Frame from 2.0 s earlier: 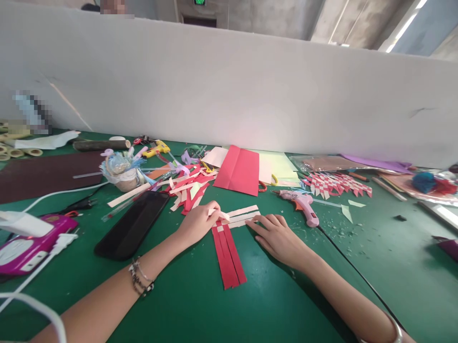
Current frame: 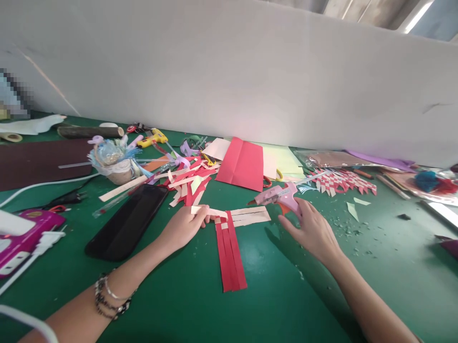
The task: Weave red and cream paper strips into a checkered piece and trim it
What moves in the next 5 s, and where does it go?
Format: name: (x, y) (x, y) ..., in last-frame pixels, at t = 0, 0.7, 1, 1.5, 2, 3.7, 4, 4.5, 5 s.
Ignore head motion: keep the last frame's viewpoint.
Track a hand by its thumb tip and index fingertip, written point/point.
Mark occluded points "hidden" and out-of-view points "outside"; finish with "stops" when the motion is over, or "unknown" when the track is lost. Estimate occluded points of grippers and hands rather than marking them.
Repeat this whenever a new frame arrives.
pink hot glue gun: (282, 196) (258, 204) (260, 204) (273, 203) (288, 204) (321, 207) stops
right hand: (282, 214)/(290, 202) (264, 219)/(270, 210) (269, 218)/(272, 211) (282, 218)/(284, 212) (297, 219)/(299, 215) (264, 211)/(260, 196) (215, 217)/(215, 213) (255, 205)/(252, 203) (264, 209)/(260, 208)

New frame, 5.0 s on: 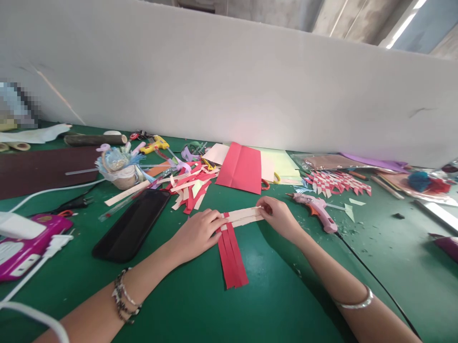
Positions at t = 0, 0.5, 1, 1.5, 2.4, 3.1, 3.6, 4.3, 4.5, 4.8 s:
right hand: (263, 210)/(259, 210) (263, 211)/(258, 211) (261, 210)/(258, 212) (261, 209)/(259, 213) (249, 220)/(238, 218) (255, 223)/(239, 220) (264, 219)/(250, 218) (269, 217)/(256, 217) (267, 217)/(255, 216) (242, 228)/(228, 220)

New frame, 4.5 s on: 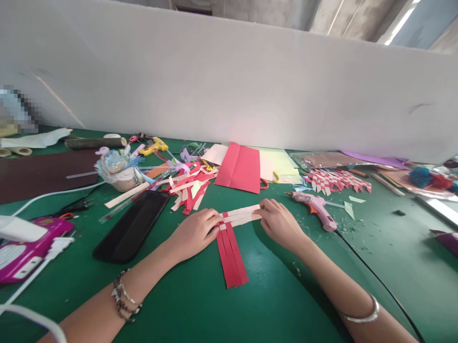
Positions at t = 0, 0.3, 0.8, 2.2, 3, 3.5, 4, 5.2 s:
left hand: (219, 226)/(225, 225) (219, 226)/(227, 224) (219, 226)/(224, 223) (218, 228)/(225, 224) (228, 225)/(227, 216) (228, 220)/(229, 216) (232, 216)/(224, 225) (227, 211)/(221, 222)
right hand: (265, 217)/(254, 216) (241, 228)/(227, 220) (249, 225)/(235, 221) (273, 218)/(262, 217) (273, 211)/(267, 209) (276, 205)/(276, 199) (271, 207)/(275, 216) (227, 229)/(226, 234)

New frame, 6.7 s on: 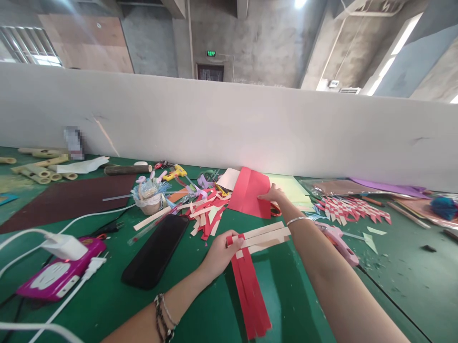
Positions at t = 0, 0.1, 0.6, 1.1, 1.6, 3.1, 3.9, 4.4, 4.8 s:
red and cream woven paper piece: (245, 259) (244, 255) (238, 247) (237, 243) (234, 242) (235, 226) (237, 230) stops
scissors with red and yellow handles: (275, 209) (275, 209) (275, 209) (272, 196) (292, 169) (276, 251) (273, 254) stops
left hand: (245, 236)/(239, 247) (242, 232)/(236, 243) (236, 226)/(231, 234) (236, 226)/(231, 231) (232, 223)/(229, 229) (229, 217)/(226, 218) (229, 222)/(226, 219) stops
right hand: (266, 193)/(270, 191) (264, 191)/(268, 189) (265, 186)/(268, 184) (270, 196)/(272, 192) (285, 173)/(289, 168) (279, 265)/(289, 262) (275, 267)/(286, 267) (274, 267)/(287, 267) (274, 263)/(289, 268)

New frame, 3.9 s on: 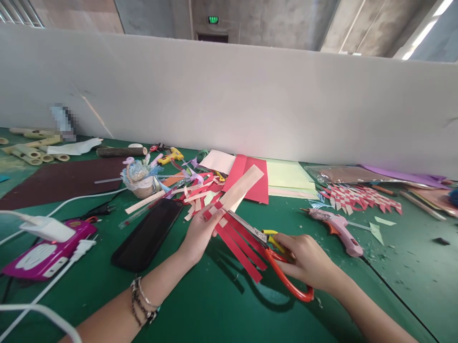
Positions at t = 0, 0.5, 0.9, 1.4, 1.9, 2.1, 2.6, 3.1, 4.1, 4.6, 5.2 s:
red and cream woven paper piece: (230, 217) (230, 219) (229, 219) (225, 216) (220, 201) (217, 199) (213, 196) (220, 197) (218, 197) (219, 199) (221, 203)
scissors with red and yellow handles: (268, 244) (266, 243) (267, 242) (283, 224) (293, 222) (299, 223) (286, 235) (274, 250) (270, 245) stops
cream paper strip offcut: hidden hidden hidden hidden (264, 184) (276, 188) (257, 206) stops
left hand: (222, 209)/(220, 205) (223, 208)/(219, 204) (223, 208)/(221, 207) (221, 204)/(219, 208) (223, 205)/(218, 207) (223, 205)/(219, 207) (217, 202)/(213, 200) (223, 206)/(219, 205) (224, 207)/(222, 202) (225, 209)/(226, 206) (230, 212)/(230, 208)
right hand: (269, 256)/(282, 257) (269, 256)/(283, 257) (269, 252)/(285, 257) (280, 236)/(293, 242) (292, 228)/(282, 237) (294, 220)/(291, 239) (286, 229)/(285, 257) (262, 256)/(283, 262) (263, 256)/(281, 254) stops

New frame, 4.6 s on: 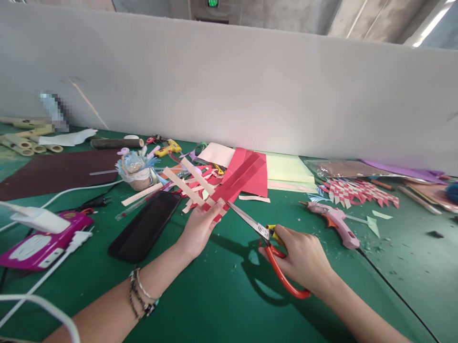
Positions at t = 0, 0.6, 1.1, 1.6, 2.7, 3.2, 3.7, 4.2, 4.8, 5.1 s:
red and cream woven paper piece: (217, 191) (219, 195) (219, 197) (219, 197) (228, 211) (234, 209) (236, 228) (251, 257) (256, 249) (256, 250)
scissors with red and yellow handles: (268, 238) (270, 239) (270, 240) (272, 242) (315, 210) (317, 210) (314, 216) (285, 231) (295, 225) (289, 226)
left hand: (223, 201)/(223, 198) (228, 204)/(228, 200) (228, 206)/(227, 203) (226, 204)/(225, 204) (232, 226)/(220, 232) (227, 210)/(221, 212) (233, 214)/(221, 228) (255, 244)/(241, 255) (248, 235)/(239, 249) (249, 236)/(235, 248)
right hand: (261, 248)/(277, 246) (262, 246)/(276, 243) (261, 249)/(280, 251) (261, 249)/(285, 253) (316, 208)/(306, 232) (318, 211)/(306, 233) (290, 221)/(296, 232) (259, 247)/(275, 247) (267, 236)/(283, 238) (263, 240)/(277, 241)

